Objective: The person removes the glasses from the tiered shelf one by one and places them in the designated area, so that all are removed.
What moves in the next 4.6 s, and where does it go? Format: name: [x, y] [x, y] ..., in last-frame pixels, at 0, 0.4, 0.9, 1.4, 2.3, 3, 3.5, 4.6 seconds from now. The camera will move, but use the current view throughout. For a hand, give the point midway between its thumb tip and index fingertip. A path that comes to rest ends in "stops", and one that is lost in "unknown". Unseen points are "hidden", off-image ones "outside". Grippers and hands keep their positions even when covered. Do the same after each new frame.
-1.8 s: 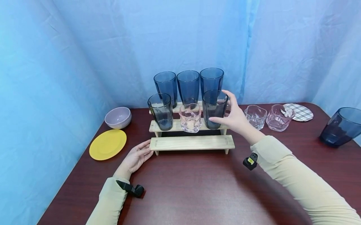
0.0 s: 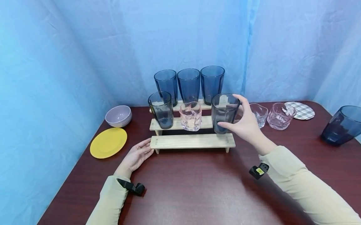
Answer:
tall smoky gray glass: [224, 113] [238, 116] [258, 120] [282, 125] [311, 131] [319, 129] [315, 127] [314, 123]
right hand: [228, 108] [242, 112] [264, 116] [288, 120] [320, 123] [329, 122] [323, 121] [322, 120]

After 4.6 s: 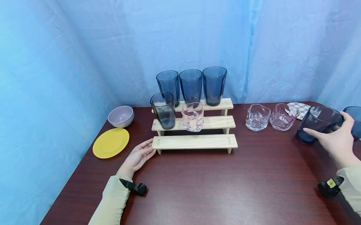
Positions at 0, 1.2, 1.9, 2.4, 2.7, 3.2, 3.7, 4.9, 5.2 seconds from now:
right hand: [325, 121] [321, 129] [279, 123] [250, 117] [237, 116] [221, 114] [207, 114] [197, 112] [197, 113]

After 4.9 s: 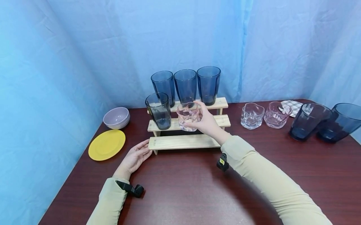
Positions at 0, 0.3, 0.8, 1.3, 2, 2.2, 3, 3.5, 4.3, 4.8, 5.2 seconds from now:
short pink textured glass: [188, 117] [188, 118] [191, 121] [196, 124] [211, 124] [219, 125] [249, 131] [262, 134] [273, 133] stops
right hand: [192, 112] [193, 113] [195, 116] [199, 121] [214, 120] [222, 121] [252, 127] [266, 130] [278, 127] stops

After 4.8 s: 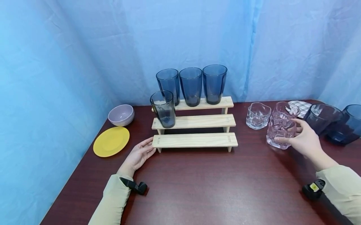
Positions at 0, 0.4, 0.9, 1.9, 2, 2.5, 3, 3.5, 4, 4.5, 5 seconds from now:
right hand: [285, 128] [287, 127] [289, 127] [291, 127] [292, 127] [294, 130] [290, 133] [270, 129] [244, 116] [216, 105] [195, 103]

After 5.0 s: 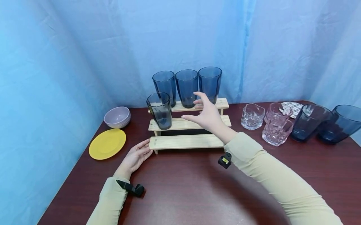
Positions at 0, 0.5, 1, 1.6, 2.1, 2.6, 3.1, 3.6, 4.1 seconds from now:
tall smoky gray glass: [160, 111] [160, 111] [160, 111] [160, 111] [160, 111] [161, 113] [167, 117] [179, 123] [192, 133]
right hand: [191, 104] [180, 105] [169, 104] [167, 104] [165, 105] [166, 107] [172, 113] [184, 118] [199, 130]

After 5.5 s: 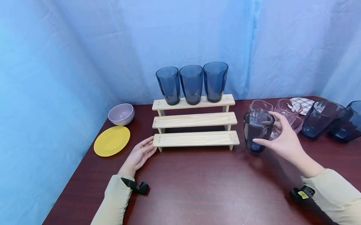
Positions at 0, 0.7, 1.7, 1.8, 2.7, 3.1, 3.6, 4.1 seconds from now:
tall smoky gray glass: [258, 131] [258, 129] [262, 125] [262, 125] [261, 121] stops
right hand: [264, 125] [263, 120] [269, 119] [269, 119] [268, 115] [268, 114] [272, 109] [266, 110]

